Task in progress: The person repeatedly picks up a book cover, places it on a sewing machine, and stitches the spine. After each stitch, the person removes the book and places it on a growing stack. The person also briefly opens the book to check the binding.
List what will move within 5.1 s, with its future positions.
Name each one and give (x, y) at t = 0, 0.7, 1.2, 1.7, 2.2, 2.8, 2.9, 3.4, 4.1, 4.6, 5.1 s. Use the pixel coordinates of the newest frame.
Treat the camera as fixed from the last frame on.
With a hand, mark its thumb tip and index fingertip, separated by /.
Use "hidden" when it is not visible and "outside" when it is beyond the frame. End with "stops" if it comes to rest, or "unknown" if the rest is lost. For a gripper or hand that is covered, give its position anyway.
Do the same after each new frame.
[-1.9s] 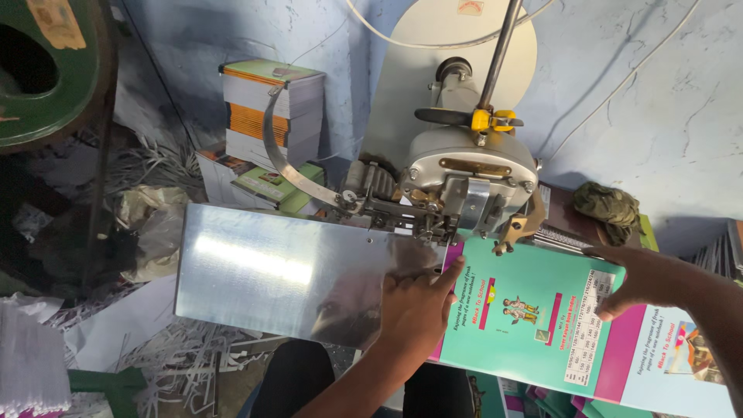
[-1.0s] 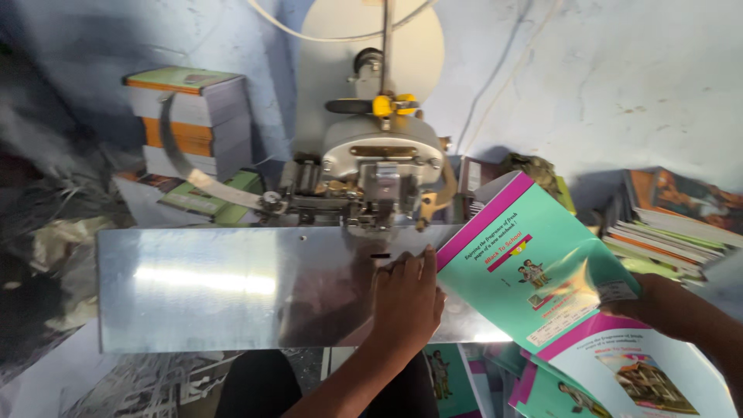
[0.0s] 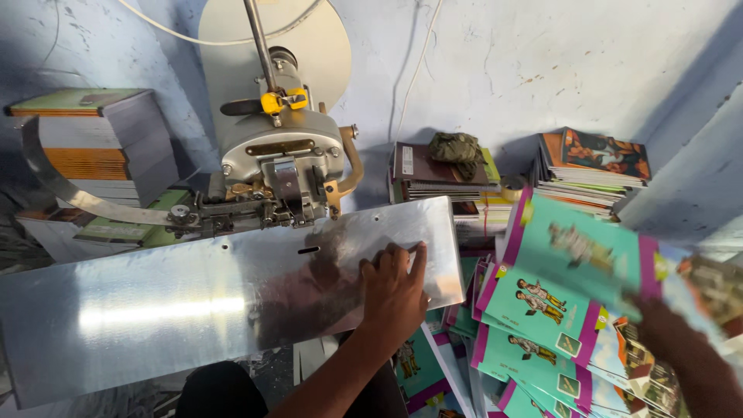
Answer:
teal and blue double-cover notebook: (650, 269) (597, 310) (558, 313) (558, 313) (558, 313) hidden hidden hidden hidden hidden hidden
left hand: (423, 296)/(420, 246) (421, 297)/(417, 247) (403, 296)/(395, 265) (312, 292)/(302, 265) (214, 300)/(195, 281) (165, 338)/(140, 309) (145, 348)/(117, 318) outside outside outside outside
right hand: (633, 316)/(623, 286) (596, 316)/(594, 293) (508, 256)/(514, 224) (368, 272)/(359, 241) (260, 292)/(249, 268) (166, 301)/(145, 261) (157, 306)/(139, 262) (151, 314)/(139, 267) (148, 315)/(136, 272) (149, 314)/(140, 270) (158, 310)/(150, 266)

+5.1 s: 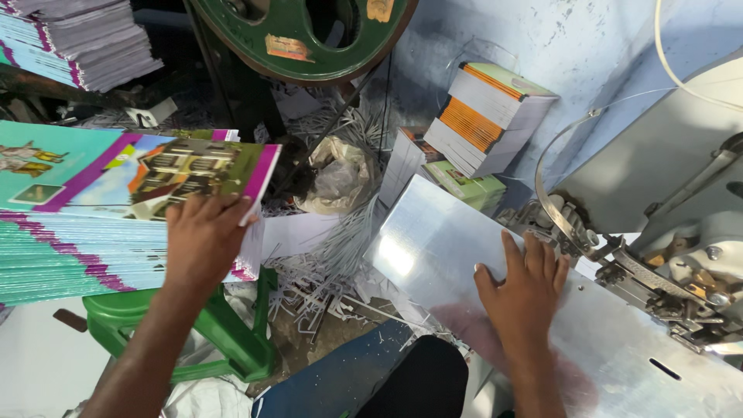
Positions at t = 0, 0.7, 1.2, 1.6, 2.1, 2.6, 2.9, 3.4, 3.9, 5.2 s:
teal and blue double-cover notebook: (87, 174) (197, 191) (227, 202) (239, 204) (244, 204) (264, 210) (312, 241) (391, 260) (400, 287) (404, 247)
left hand: (252, 220)/(248, 205) (344, 262)/(351, 241) (357, 239)/(349, 236) (357, 191)/(350, 172) (352, 186)/(342, 170) (376, 198)/(368, 182) (396, 205)/(389, 194) (369, 163)/(346, 164) (318, 152)/(290, 178) (260, 148)/(263, 136)
right hand: (480, 267)/(505, 234) (375, 230)/(359, 237) (390, 250)/(381, 239) (397, 260)/(398, 245) (394, 264)/(410, 239) (396, 289)/(384, 287) (446, 324)/(433, 317) (534, 367)/(524, 353) (559, 384)/(548, 368) (610, 384)/(566, 363)

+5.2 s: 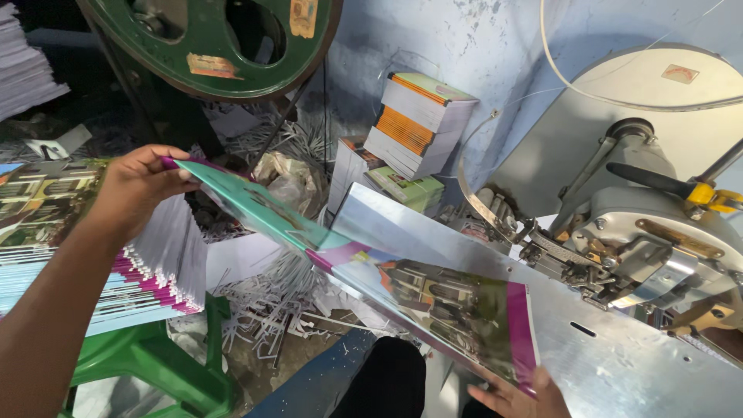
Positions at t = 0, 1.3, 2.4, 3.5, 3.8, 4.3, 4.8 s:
teal and blue double-cover notebook: (331, 255) (323, 221) (304, 205) (304, 197) (310, 215) (340, 244) (372, 262)
left hand: (182, 172)/(185, 159) (178, 135)/(179, 123) (170, 134)/(171, 123) (180, 121)/(182, 111) (203, 129)/(205, 118) (248, 154)/(251, 142) (286, 170)/(292, 161)
right hand: (538, 354)/(504, 342) (508, 322)/(480, 305) (469, 271)/(458, 252) (453, 265)/(446, 249) (462, 261)/(456, 257) (488, 282)/(505, 309) (528, 305)/(544, 332)

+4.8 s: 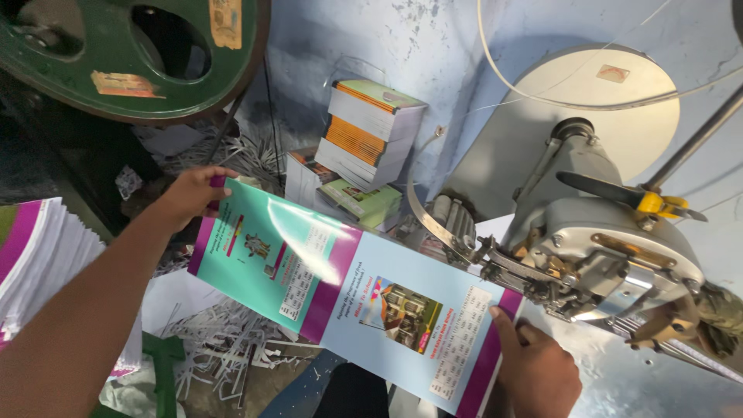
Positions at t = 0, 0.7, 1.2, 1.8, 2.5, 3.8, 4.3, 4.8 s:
teal and blue double-cover notebook: (331, 284) (373, 296) (381, 298) (389, 301) (402, 306) (450, 326) (476, 338) (487, 343)
left hand: (230, 192)/(236, 180) (268, 203)/(273, 189) (274, 204)/(280, 191) (281, 205)/(286, 191) (291, 211)/(288, 192) (330, 228)/(326, 203) (351, 238)/(348, 213) (359, 240)/(356, 216)
right hand: (494, 315)/(513, 341) (543, 334)/(581, 308) (554, 336)/(585, 304) (566, 342)/(597, 310) (559, 342)/(582, 307) (612, 357)/(641, 326) (573, 348)/(587, 306) (582, 353)/(596, 310)

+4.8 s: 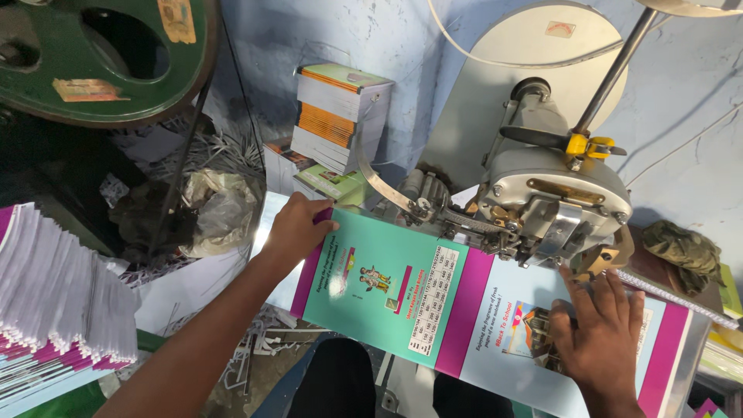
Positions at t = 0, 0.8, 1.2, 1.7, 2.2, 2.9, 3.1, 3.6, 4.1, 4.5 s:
teal and blue double-cover notebook: (464, 313) (507, 328) (528, 335) (534, 333) (565, 348) (599, 358) (599, 357) (630, 356) (668, 369) (675, 369)
left hand: (335, 228)/(331, 204) (361, 249)/(364, 236) (377, 255)/(381, 240) (382, 255)/(388, 241) (408, 264)/(415, 252) (436, 274)/(445, 260) (436, 273)/(445, 260) (453, 284)/(465, 265) (475, 306)/(485, 278) (479, 310)/(490, 282)
right hand: (556, 312)/(566, 270) (528, 307)/(549, 268) (544, 311)/(565, 271) (552, 310)/(572, 271) (535, 312)/(555, 269) (569, 321)/(593, 283) (569, 320)/(593, 282) (532, 316)/(551, 267) (558, 321)/(579, 273) (567, 324)/(586, 280)

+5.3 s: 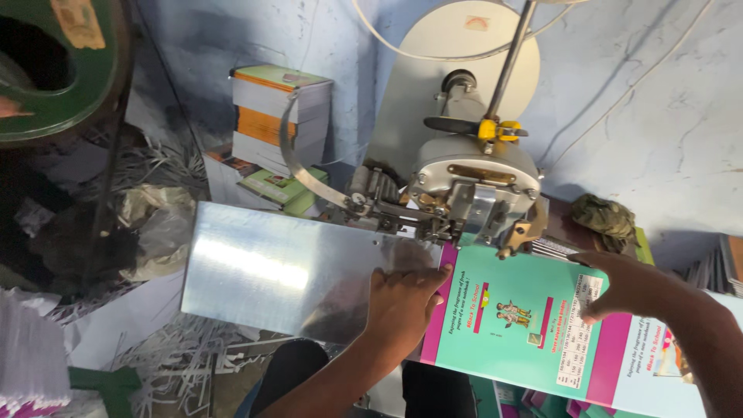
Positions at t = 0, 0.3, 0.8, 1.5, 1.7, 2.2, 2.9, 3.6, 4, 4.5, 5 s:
teal and blue double-cover notebook: (611, 346) (620, 349) (641, 368) outside outside outside outside outside outside outside hidden
left hand: (436, 299)/(447, 270) (446, 294)/(460, 264) (469, 298)/(474, 263) (535, 357)/(547, 328) (529, 359)/(544, 328) (521, 362)/(537, 327) (520, 370)/(540, 331) (472, 335)/(476, 300) (402, 304)/(401, 271) (323, 283)/(314, 251) (278, 274)/(282, 254)
right hand: (582, 321)/(573, 254) (598, 322)/(584, 253) (639, 346)/(643, 332) outside outside outside outside/(699, 409) (559, 323)/(585, 279) (457, 308)/(476, 270) (358, 307)/(359, 263) (314, 274)/(307, 232)

